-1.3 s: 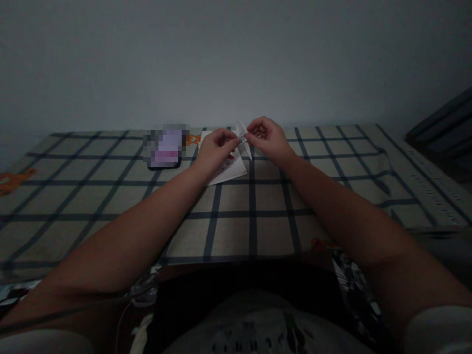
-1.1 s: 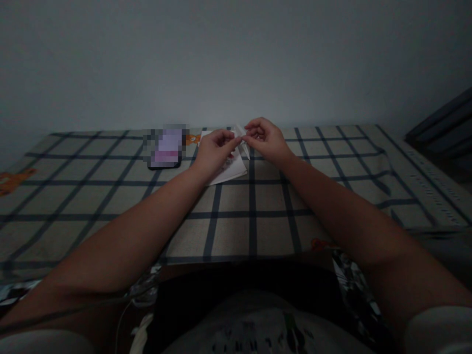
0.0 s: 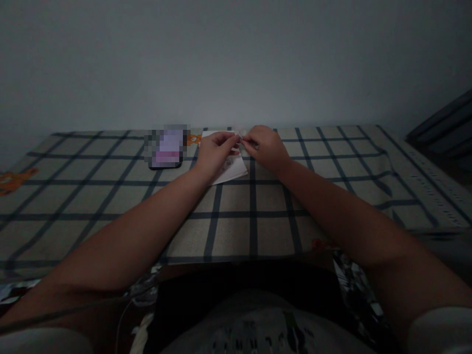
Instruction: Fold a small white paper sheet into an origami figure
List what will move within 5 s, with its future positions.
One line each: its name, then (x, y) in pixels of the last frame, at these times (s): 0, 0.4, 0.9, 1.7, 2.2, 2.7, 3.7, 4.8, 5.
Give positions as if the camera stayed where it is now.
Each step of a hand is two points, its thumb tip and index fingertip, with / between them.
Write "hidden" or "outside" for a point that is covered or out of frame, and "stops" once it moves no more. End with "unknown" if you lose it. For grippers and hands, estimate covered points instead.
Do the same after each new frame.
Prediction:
left hand: (243, 136)/(238, 140) (236, 132)/(232, 135) (243, 135)/(238, 138) (240, 139)/(235, 135) (240, 137)/(234, 124) (240, 142)/(237, 135) (239, 139)/(235, 137) (243, 143)/(232, 120) (243, 143)/(231, 120)
right hand: (243, 143)/(246, 148) (239, 141)/(240, 142) (241, 135)/(244, 136) (239, 136)/(243, 130) (242, 137)/(241, 135) (242, 139)/(240, 133) (238, 139)/(246, 138) (239, 140)/(246, 141) (240, 141)/(247, 143)

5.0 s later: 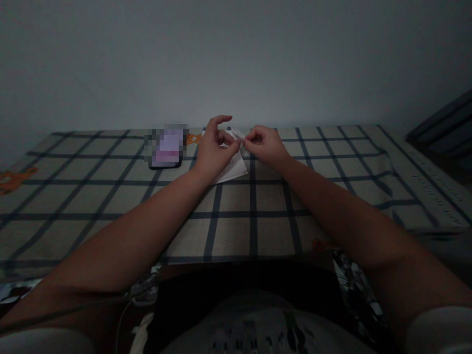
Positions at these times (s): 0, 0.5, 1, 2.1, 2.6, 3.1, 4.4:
left hand: (243, 143)/(231, 119) (246, 140)/(232, 118) (246, 141)/(237, 141) (246, 140)/(240, 143) (243, 134)/(237, 136) stops
right hand: (240, 141)/(247, 143) (239, 134)/(243, 139) (241, 135)/(243, 134) (244, 140)/(246, 140) (246, 136)/(244, 137) (244, 139)/(243, 138) (240, 132)/(240, 134)

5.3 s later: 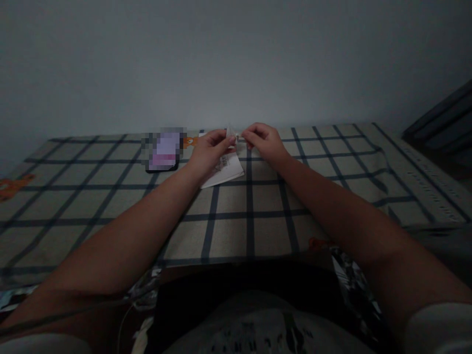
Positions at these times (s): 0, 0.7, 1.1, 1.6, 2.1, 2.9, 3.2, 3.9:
left hand: (237, 138)/(235, 137) (239, 139)/(235, 140) (240, 138)/(237, 143) (231, 130)/(229, 141) (241, 137)/(230, 148) (239, 139)/(236, 146) (232, 135)/(230, 139) unknown
right hand: (239, 133)/(241, 138) (244, 140)/(244, 142) (245, 141)/(245, 143) (244, 141)/(242, 141) (243, 143)/(243, 142) (238, 131)/(250, 137) (249, 120)/(253, 132) (250, 127)/(252, 127)

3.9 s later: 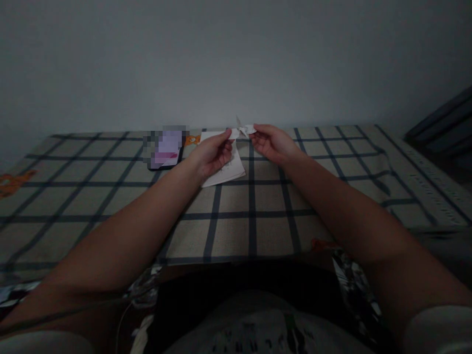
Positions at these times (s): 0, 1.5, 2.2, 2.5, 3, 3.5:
white folded paper origami: (243, 131) (239, 136) (242, 139) stops
right hand: (252, 127)/(254, 126) (241, 129)/(253, 130) (240, 133)/(247, 136) (242, 131)/(248, 130) stops

